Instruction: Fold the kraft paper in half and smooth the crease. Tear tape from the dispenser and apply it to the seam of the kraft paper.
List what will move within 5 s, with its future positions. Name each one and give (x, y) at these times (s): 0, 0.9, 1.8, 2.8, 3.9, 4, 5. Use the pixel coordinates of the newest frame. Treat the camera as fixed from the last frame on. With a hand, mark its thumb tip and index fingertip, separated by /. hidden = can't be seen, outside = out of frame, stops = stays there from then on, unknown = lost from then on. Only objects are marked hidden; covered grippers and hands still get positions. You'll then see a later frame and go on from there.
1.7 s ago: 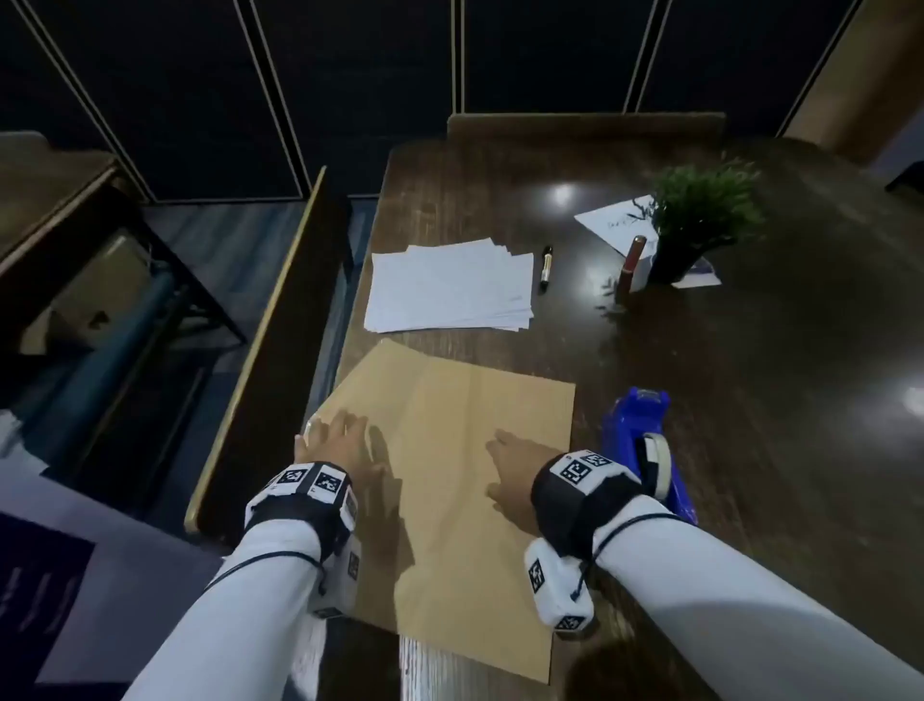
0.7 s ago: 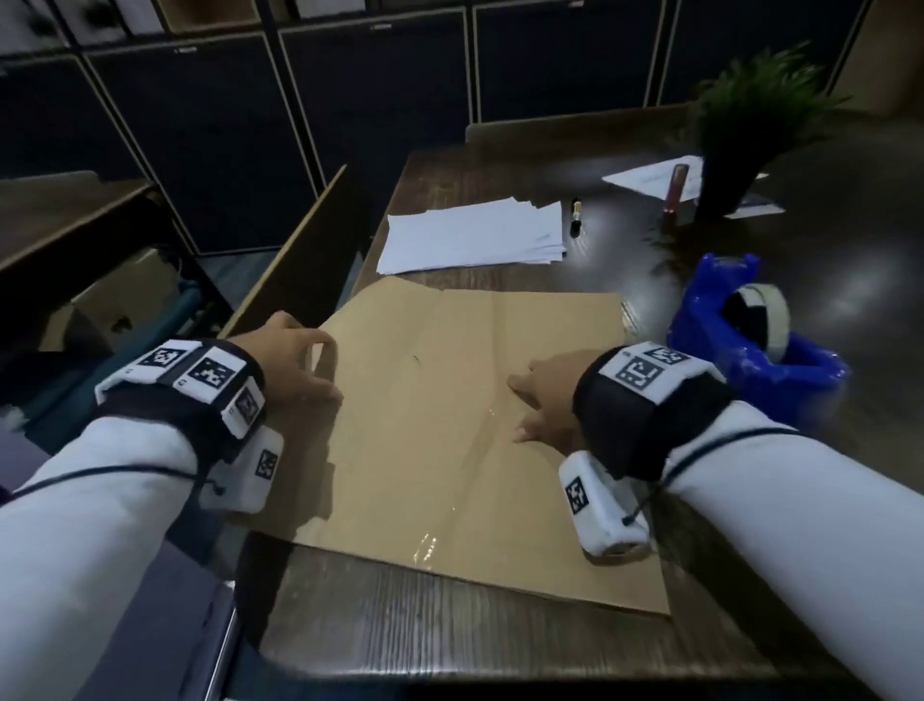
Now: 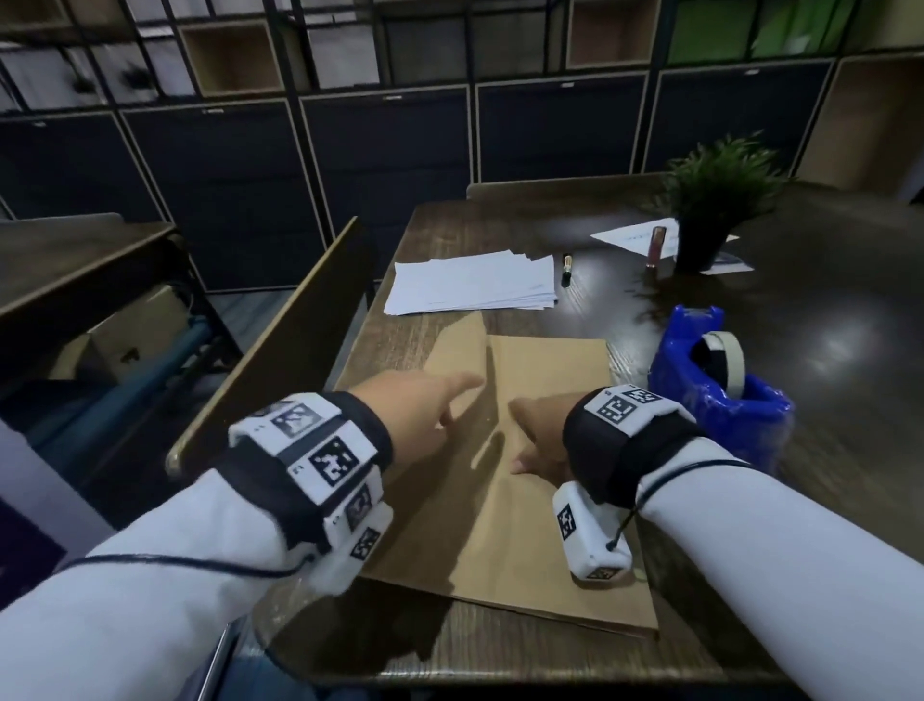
brown kraft paper envelope: (491, 463) (490, 444) (454, 415) stops
blue tape dispenser: (718, 386) (718, 386) (718, 386) (661, 392) (678, 382) (678, 380) (634, 397)
left hand: (446, 422)/(493, 371) (421, 459)/(436, 428) (572, 369)/(564, 335) (704, 405)/(676, 384) (633, 367)/(647, 323) (627, 361)/(647, 321) (623, 357)/(615, 368)
right hand: (509, 468)/(519, 414) (513, 449)/(501, 412) (658, 327)/(688, 285) (717, 324)/(712, 316) (783, 327)/(778, 332) (788, 332)/(793, 336) (676, 373)/(691, 403)

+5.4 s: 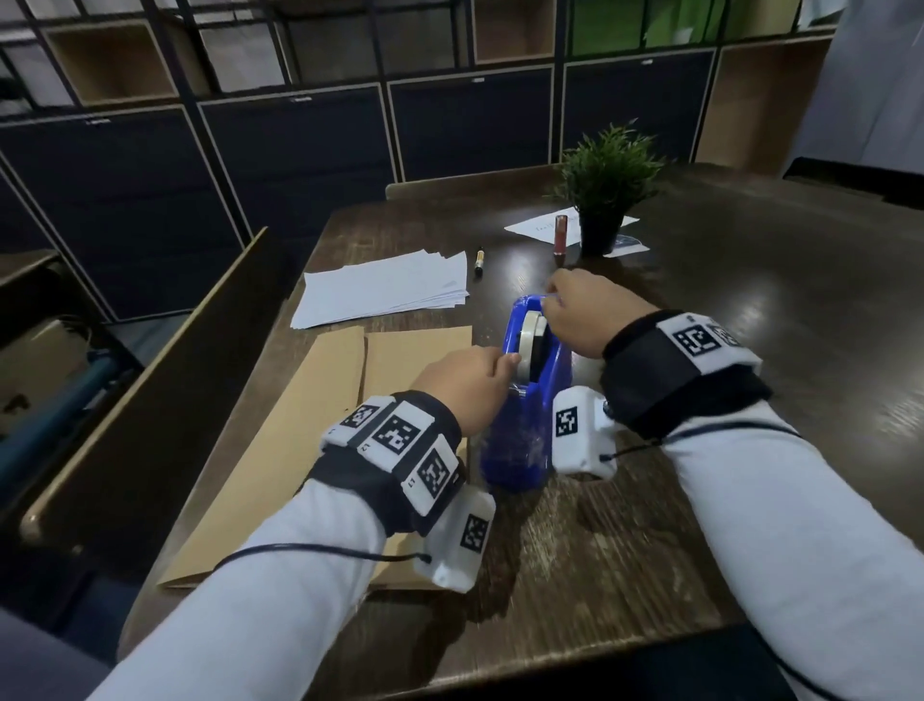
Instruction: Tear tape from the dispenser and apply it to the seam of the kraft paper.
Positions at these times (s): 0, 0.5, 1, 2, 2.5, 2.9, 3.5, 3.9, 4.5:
blue tape dispenser: (525, 390) (523, 393) (526, 393) (526, 391) (527, 391) (527, 391) (528, 392) (527, 391) (542, 375)
strip of clear tape: hidden hidden hidden hidden hidden (526, 372) (522, 389) (519, 395) (536, 378)
left hand: (514, 349)/(507, 385) (515, 353)/(520, 378) (510, 365)/(530, 382) (534, 365)/(537, 386) (526, 353)/(532, 374) (523, 368)/(532, 389) (530, 396)/(539, 412) (527, 399)/(534, 421) (543, 384)/(546, 404)
right hand: (553, 296)/(549, 310) (497, 299)/(543, 318) (491, 313)/(550, 331) (504, 309)/(547, 335) (503, 307)/(549, 333) (500, 307)/(552, 333) (501, 308)/(554, 334) (502, 311)/(553, 344) (528, 295)/(567, 325)

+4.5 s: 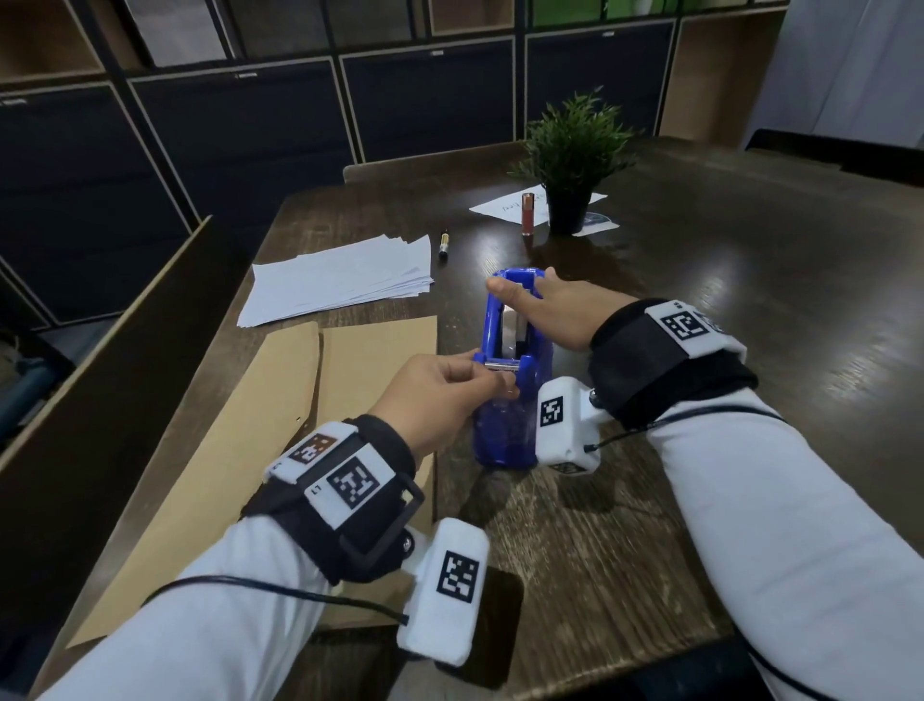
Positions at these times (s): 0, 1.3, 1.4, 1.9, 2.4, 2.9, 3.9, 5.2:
blue tape dispenser: (513, 369) (522, 347) stops
strip of clear tape: (504, 376) (297, 351) (284, 356) (251, 386) (291, 442) (264, 532) (238, 568) (233, 585)
left hand: (512, 382)/(516, 406) (273, 375)/(323, 376) (269, 377)/(311, 378) (245, 405)/(280, 386) (218, 538)/(252, 483) (246, 561)/(261, 482) (215, 595)/(212, 585) (220, 603)/(211, 593)
right hand: (492, 281)/(536, 312) (306, 339)/(312, 348) (287, 347)/(303, 357) (244, 386)/(259, 383) (295, 420)/(306, 430) (270, 502)/(280, 515) (226, 539)/(252, 544) (236, 557)/(237, 575)

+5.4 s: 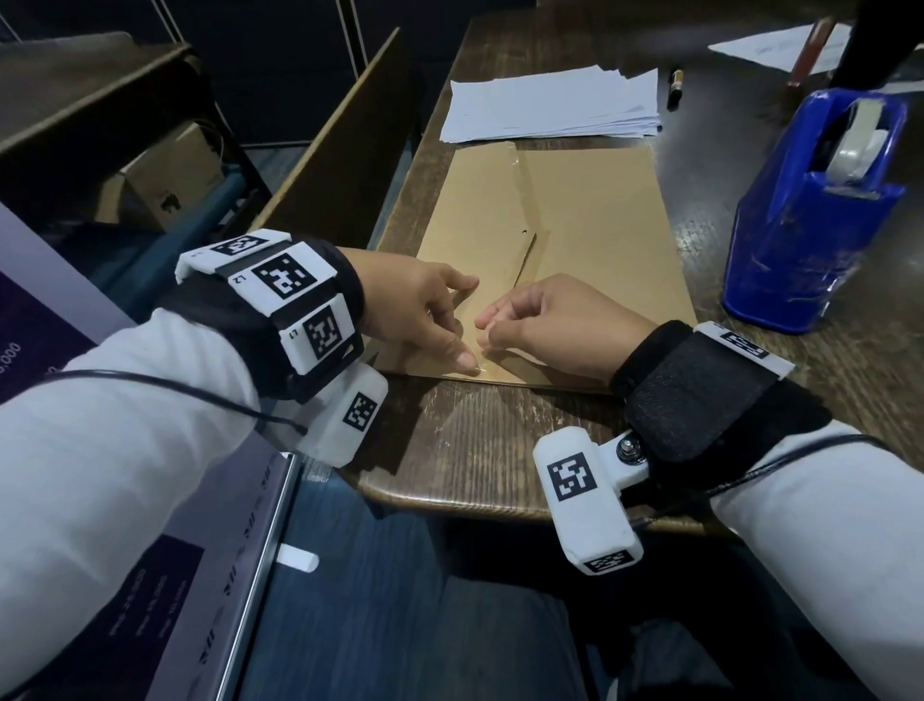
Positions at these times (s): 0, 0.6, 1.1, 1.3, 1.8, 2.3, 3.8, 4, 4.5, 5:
left hand: (472, 372)/(452, 358) (475, 378)/(447, 354) (478, 378)/(449, 356) (478, 377)/(449, 355) (478, 378)/(450, 354) (467, 378)/(454, 354) (466, 376)/(453, 347) (466, 376)/(453, 350) (458, 376)/(447, 342) (684, 171)/(659, 163)
right hand: (481, 336)/(486, 349) (478, 338)/(491, 350) (474, 344)/(502, 343) (474, 344)/(502, 344) (474, 348)/(496, 340) (465, 362)/(510, 332) (466, 368)/(509, 331) (469, 363)/(514, 324) (546, 257)/(557, 258) (889, 83)/(844, 83)

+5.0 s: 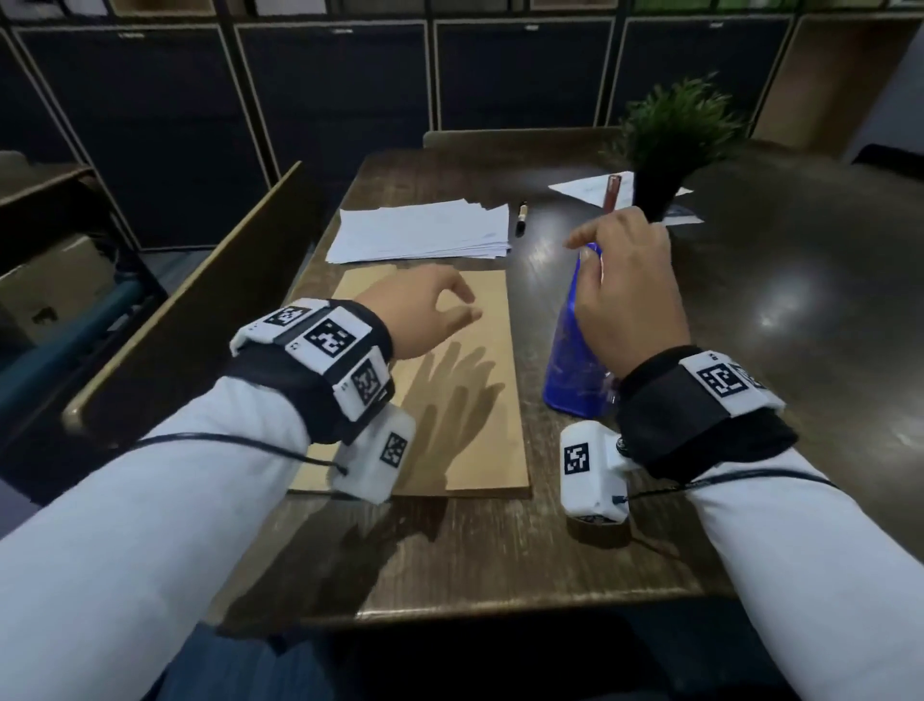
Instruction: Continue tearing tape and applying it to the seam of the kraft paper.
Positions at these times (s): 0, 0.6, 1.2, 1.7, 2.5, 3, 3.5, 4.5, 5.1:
blue tape dispenser: (582, 340) (591, 331) (593, 325) (589, 330) (590, 330) (589, 331) (590, 332) (599, 314) (599, 314)
strip of clear tape: hidden hidden hidden hidden (601, 322) (597, 327) (590, 353) (426, 304) (381, 318)
left hand: (482, 304)/(472, 295) (586, 279)/(587, 307) (610, 286)/(604, 310) (608, 289)/(591, 316) (601, 327)/(605, 344) (602, 332)/(601, 353) (593, 344)/(589, 363) (389, 259)/(433, 328) (364, 267)/(403, 322)
right hand: (591, 252)/(573, 248) (592, 227)/(598, 269) (587, 221)/(604, 285) (588, 213)/(597, 277) (589, 213)/(603, 275) (590, 214)/(602, 271) (585, 220)/(603, 276) (427, 289)/(432, 304) (386, 275)/(390, 287)

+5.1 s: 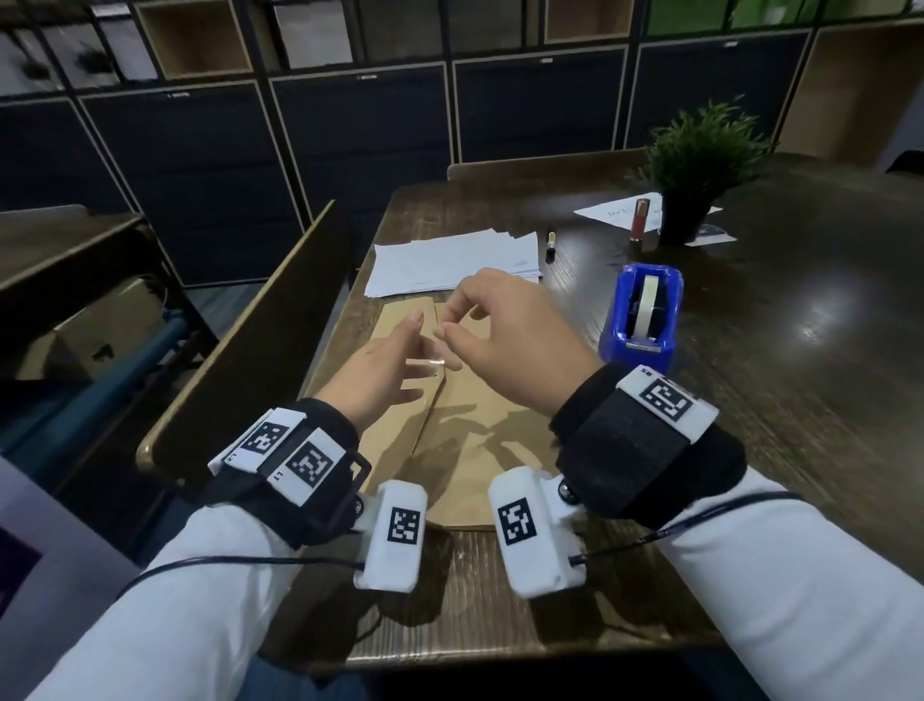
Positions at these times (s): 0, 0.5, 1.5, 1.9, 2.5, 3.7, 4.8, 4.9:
strip of clear tape: (435, 356) (443, 383) (403, 460) (398, 469) (397, 480) stops
left hand: (417, 306)/(453, 358) (394, 418)/(406, 417) (377, 484)/(398, 449) (383, 485)/(399, 447) (383, 485)/(398, 448) (407, 501)/(397, 439) stops
right hand: (441, 315)/(445, 326) (448, 364)/(460, 381) (401, 442)/(411, 452) (398, 449)/(408, 462) (397, 454)/(401, 468) (403, 460)/(412, 477) (401, 470)/(409, 474) (401, 470)/(408, 473)

